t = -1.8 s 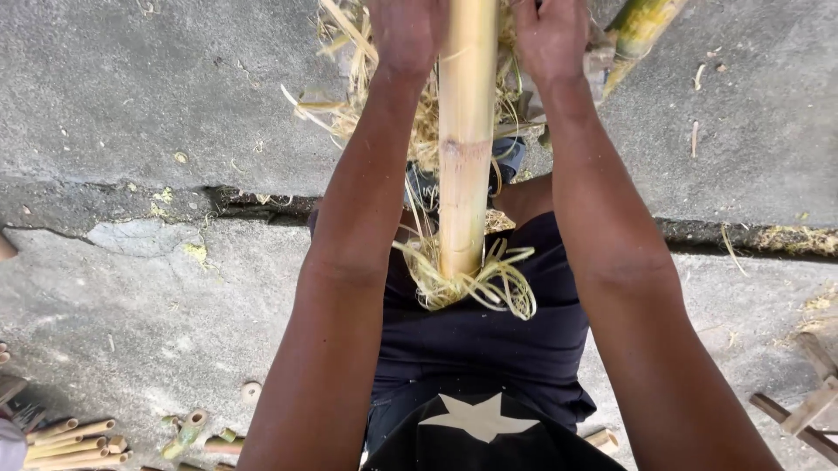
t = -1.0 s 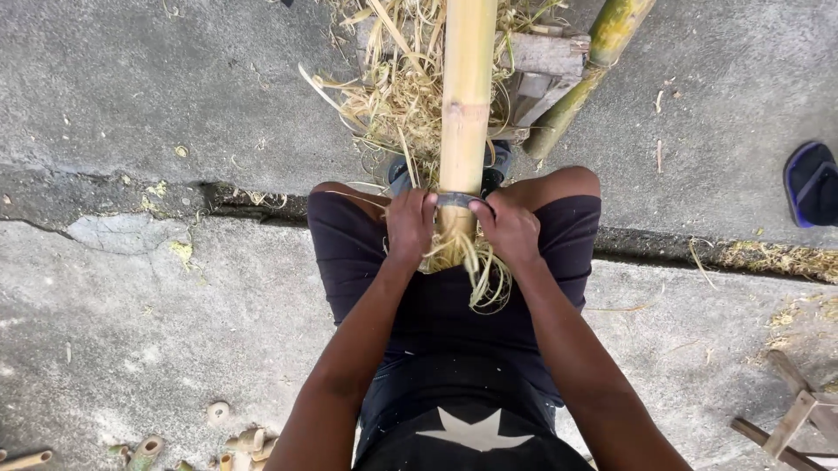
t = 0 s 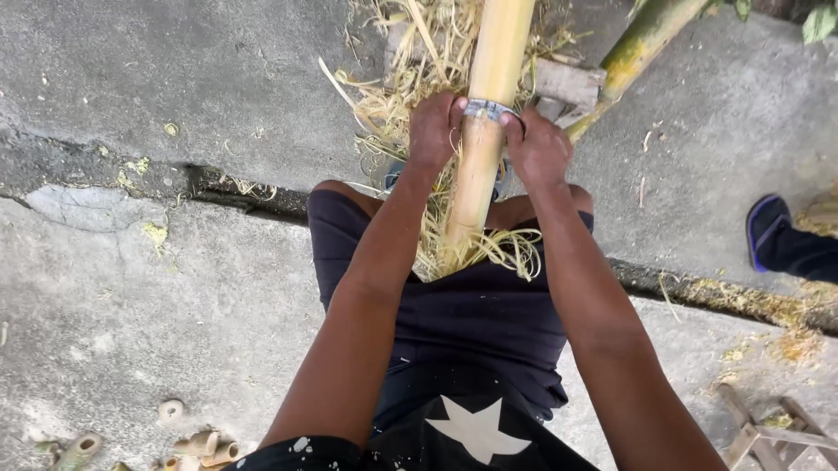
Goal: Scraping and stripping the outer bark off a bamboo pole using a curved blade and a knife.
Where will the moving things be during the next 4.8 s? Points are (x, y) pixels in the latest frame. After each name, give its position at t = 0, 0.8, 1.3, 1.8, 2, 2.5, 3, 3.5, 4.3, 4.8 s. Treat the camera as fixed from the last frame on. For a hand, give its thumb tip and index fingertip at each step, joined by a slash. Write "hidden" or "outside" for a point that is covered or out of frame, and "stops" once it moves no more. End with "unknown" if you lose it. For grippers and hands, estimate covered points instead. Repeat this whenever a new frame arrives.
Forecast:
curved metal blade: (487, 110) (486, 147) (480, 82) (484, 103) (482, 82) (489, 119) (483, 85) (478, 89) (490, 106) (491, 107)
left hand: (464, 90)/(456, 98) (465, 129)/(463, 129) (456, 84)/(449, 90) (462, 89)/(455, 99) (461, 78)/(457, 83) (464, 91)/(456, 97) (462, 79)/(459, 84) (457, 86)/(457, 96) (465, 87)/(457, 89) (470, 93)/(458, 91)
right hand: (504, 109)/(521, 120) (506, 153)/(519, 163) (501, 98)/(515, 113) (505, 111)/(517, 124) (507, 100)/(518, 115) (507, 113)/(520, 119) (506, 97)/(519, 104) (503, 103)/(516, 116) (505, 112)/(517, 123) (511, 116)/(522, 130)

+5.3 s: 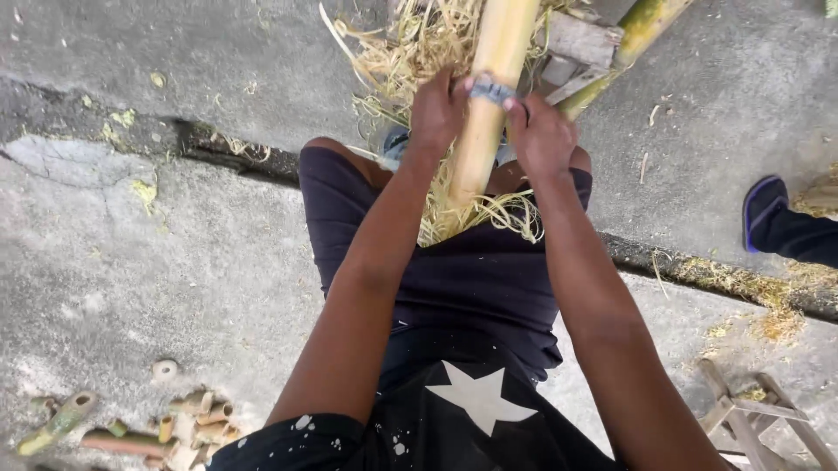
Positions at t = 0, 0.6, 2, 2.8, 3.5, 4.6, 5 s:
curved metal blade: (491, 89) (472, 164) (496, 14) outside hidden (525, 3) outside
pale stripped bamboo pole: (486, 111) (486, 111) (486, 111) (486, 111) (486, 111) (484, 141) (492, 160)
left hand: (469, 82)/(452, 74) (451, 159)/(436, 146) outside outside unknown
right hand: (507, 105)/(521, 116) (488, 174)/(501, 183) (525, 53)/(522, 47) outside unknown

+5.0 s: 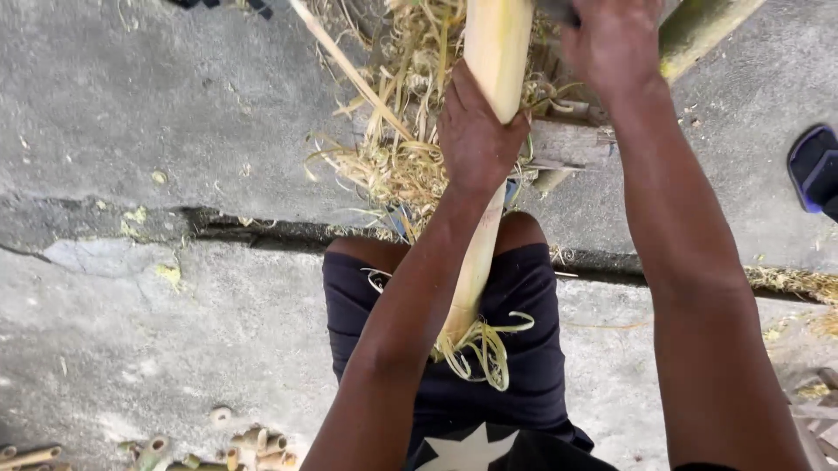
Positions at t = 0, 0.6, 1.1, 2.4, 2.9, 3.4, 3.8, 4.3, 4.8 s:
curved metal blade: (491, 40) (508, 21) (542, 19) (528, 16) (505, 61) (492, 155) (482, 233) (472, 298) (464, 289)
pale stripped bamboo pole: (492, 196) (492, 195) (494, 197) (469, 188) stops

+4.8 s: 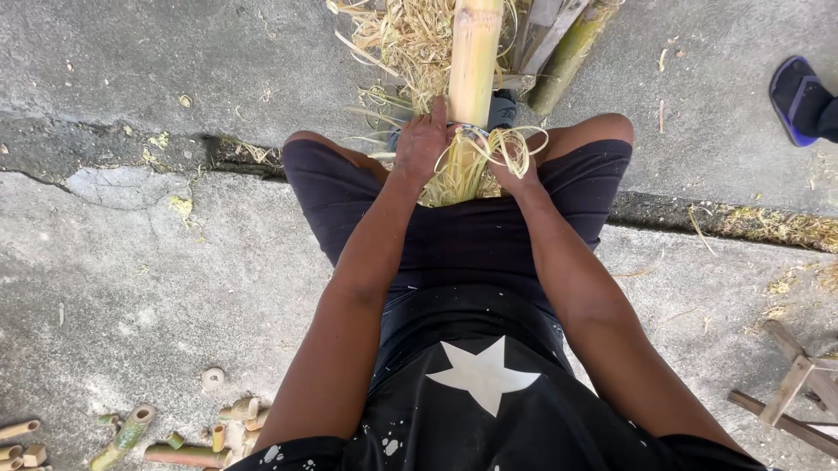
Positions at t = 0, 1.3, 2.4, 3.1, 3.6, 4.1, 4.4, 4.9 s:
curved metal blade: (469, 132) (484, 83) (480, 31) hidden hidden hidden (528, 1) (482, 23)
left hand: (461, 125)/(435, 92) (488, 83)/(478, 42) (430, 257)/(421, 252) (438, 295)/(437, 296) (437, 263)/(440, 252) (465, 254)/(459, 240) (451, 258)/(444, 252) (437, 362)/(436, 362)
right hand: (480, 141)/(489, 140) (489, 94)/(493, 104) (502, 48)/(503, 68) (524, 60)/(524, 70) unknown

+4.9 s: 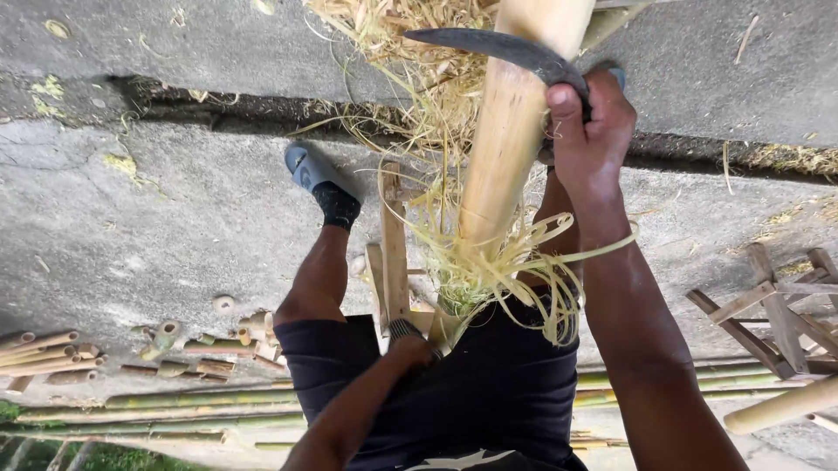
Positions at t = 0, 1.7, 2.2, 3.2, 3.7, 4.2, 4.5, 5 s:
curved metal blade: (504, 47) (530, 155) (483, 221) hidden hidden (511, 169) (492, 211) (502, 193)
right hand: (553, 90)/(568, 113) (581, 178)/(572, 173) (544, 220)/(546, 218) (525, 203)/(526, 211) (513, 223)/(515, 209) (517, 193)/(524, 184) (524, 190)/(535, 197) (524, 197)/(530, 209)

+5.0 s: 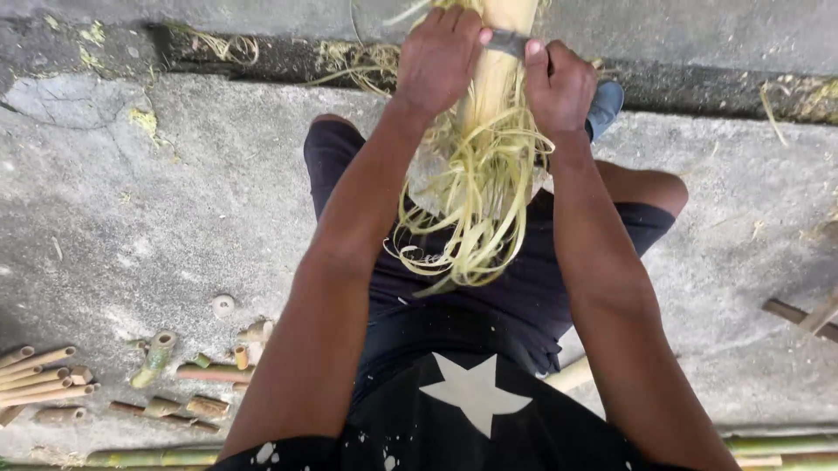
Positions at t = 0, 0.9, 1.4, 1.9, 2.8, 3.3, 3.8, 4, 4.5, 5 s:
curved metal blade: (507, 42) (517, 16) (502, 47) (509, 12) (487, 129) (495, 97) (488, 107) (500, 80) outside outside
bunch of curly bamboo shavings: (479, 196) (479, 196) (479, 196) (479, 196) (479, 196) (479, 196) (479, 196) (479, 196) (504, 227) (399, 100)
left hand: (485, 35)/(469, 40) (490, 28)/(476, 33) (479, 51)/(466, 54) outside/(477, 1) (466, 122)/(455, 118) (468, 109)/(459, 106) (466, 99)/(453, 103) (458, 143)/(447, 145) (478, 201)/(494, 150) (425, 137)/(436, 116)
right hand: (529, 52)/(536, 81) (536, 48)/(533, 69) (525, 73)/(526, 101) (536, 11)/(550, 49) (512, 116)/(523, 135) (518, 106)/(516, 130) (510, 119)/(515, 139) (503, 159)/(506, 161) (548, 55)/(552, 73) outside/(546, 14)

